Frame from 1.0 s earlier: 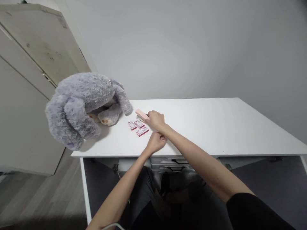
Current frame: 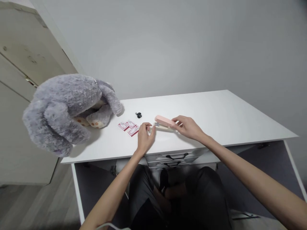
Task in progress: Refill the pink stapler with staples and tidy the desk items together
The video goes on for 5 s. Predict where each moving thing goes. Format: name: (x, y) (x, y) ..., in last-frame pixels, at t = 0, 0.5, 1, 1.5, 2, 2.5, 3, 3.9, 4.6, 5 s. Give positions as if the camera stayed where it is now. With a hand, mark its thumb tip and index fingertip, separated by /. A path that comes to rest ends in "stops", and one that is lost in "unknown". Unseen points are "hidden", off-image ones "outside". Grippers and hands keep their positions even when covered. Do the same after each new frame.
pink stapler: (166, 123) (168, 130) (168, 130) (165, 131) (168, 130) (172, 132) (175, 133) stops
red and white staple box: (133, 131) (133, 131) (133, 131) (133, 131) (133, 131) (133, 131) (133, 131) (133, 131) (137, 131) (141, 137)
left hand: (154, 127)/(152, 127) (161, 132)/(161, 132) (162, 133)/(162, 133) (162, 133)/(159, 136) (164, 134)/(163, 133) (165, 136)/(165, 134) (164, 136)/(164, 135) (152, 126)/(153, 128) (137, 135)/(133, 131) (140, 142)/(137, 135)
right hand: (172, 126)/(171, 124) (174, 131)/(172, 129) (171, 132)/(169, 129) (162, 132)/(161, 129) (166, 129)/(164, 125) (179, 126)/(177, 121) (188, 132)/(188, 126) (188, 132)/(187, 127) (181, 135)/(178, 136) (153, 146)/(149, 140)

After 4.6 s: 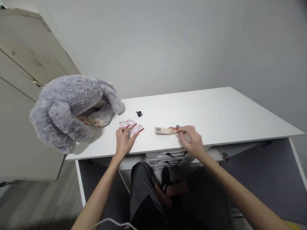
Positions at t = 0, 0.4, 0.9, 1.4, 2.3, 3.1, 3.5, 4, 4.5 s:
red and white staple box: (137, 129) (140, 134) (142, 137) (146, 136) (146, 134) (141, 130) (140, 131) (144, 127) (146, 128)
left hand: (137, 133)/(133, 129) (140, 140)/(137, 132) (142, 143)/(140, 135) (141, 141)/(141, 133) (140, 138)/(143, 133) (138, 137)/(139, 136) (139, 138)/(138, 137) (141, 139)/(139, 139) (139, 138)/(139, 136)
right hand: (179, 133)/(176, 133) (152, 143)/(148, 138) (149, 142)/(146, 138) (151, 137)/(152, 137) (153, 135)/(151, 135) (145, 128)/(145, 128) (142, 129)/(142, 130) (149, 126)/(149, 126) (152, 125)/(153, 126)

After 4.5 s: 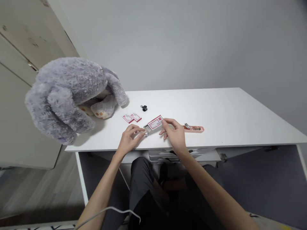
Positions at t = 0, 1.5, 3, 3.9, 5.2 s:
red and white staple box: (155, 123) (138, 124) stops
silver strip of staples: (146, 134) (147, 135) (199, 121) hidden hidden
left hand: (145, 133)/(145, 131) (134, 126)/(133, 132) (163, 121)/(160, 120) (164, 123)/(163, 122) (164, 123)/(164, 123)
right hand: (162, 120)/(162, 121) (148, 136)/(147, 132) (200, 119)/(196, 116) (192, 126)/(188, 124) (197, 131)/(197, 126)

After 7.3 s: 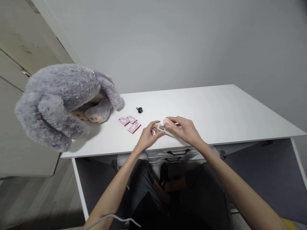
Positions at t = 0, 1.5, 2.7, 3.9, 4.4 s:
pink stapler: (168, 128) (185, 119) stops
red and white staple box: (134, 128) (134, 128) (180, 124) (185, 126) (185, 126)
red and white staple box: (124, 121) (124, 121) (124, 121) (130, 119) (145, 119)
red and white staple box: (131, 119) (131, 119) (131, 119) (132, 121) (147, 122)
left hand: (165, 132)/(161, 123) (156, 130)/(156, 126) (183, 141)/(181, 125) (135, 122)/(128, 114) (150, 123)/(144, 112)
right hand: (167, 126)/(165, 121) (200, 116)/(197, 119) (198, 120)/(197, 120) stops

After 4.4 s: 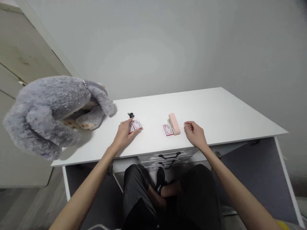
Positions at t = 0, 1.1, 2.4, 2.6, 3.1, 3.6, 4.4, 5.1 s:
red and white staple box: (135, 125) (166, 127) stops
red and white staple box: (138, 128) (167, 130) stops
black binder clip: (131, 115) (131, 115) (131, 115) (132, 115) (145, 117) (164, 119) stops
left hand: (139, 129)/(134, 119) (171, 135)/(167, 119) (158, 123)/(152, 115) (143, 121)/(135, 113) (144, 123)/(147, 115) (157, 126)/(165, 115) (143, 122)/(144, 115) (130, 123)/(131, 118)
right hand: (185, 125)/(184, 125) (186, 125)/(184, 125) (186, 125)/(184, 124) (186, 125)/(184, 124) (186, 126)/(184, 125) (186, 125)/(184, 124) (186, 125)/(184, 124) (144, 136)/(143, 128)

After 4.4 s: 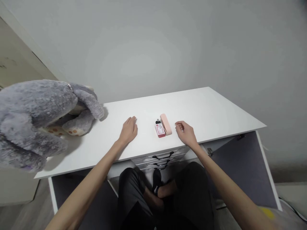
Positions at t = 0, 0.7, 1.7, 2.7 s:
pink stapler: (166, 125) (166, 125) (176, 123) (207, 115)
red and white staple box: (161, 135) (161, 135) (172, 133) (203, 124)
red and white staple box: (160, 129) (160, 129) (171, 127) (203, 119)
red and white staple box: (160, 133) (160, 133) (171, 130) (203, 121)
black binder clip: (158, 122) (158, 122) (165, 120) (195, 114)
left hand: (136, 125)/(136, 118) (122, 127)/(123, 122) stops
right hand: (177, 126)/(175, 125) (137, 139)/(135, 131) (150, 127)/(155, 120) (181, 118)/(182, 113)

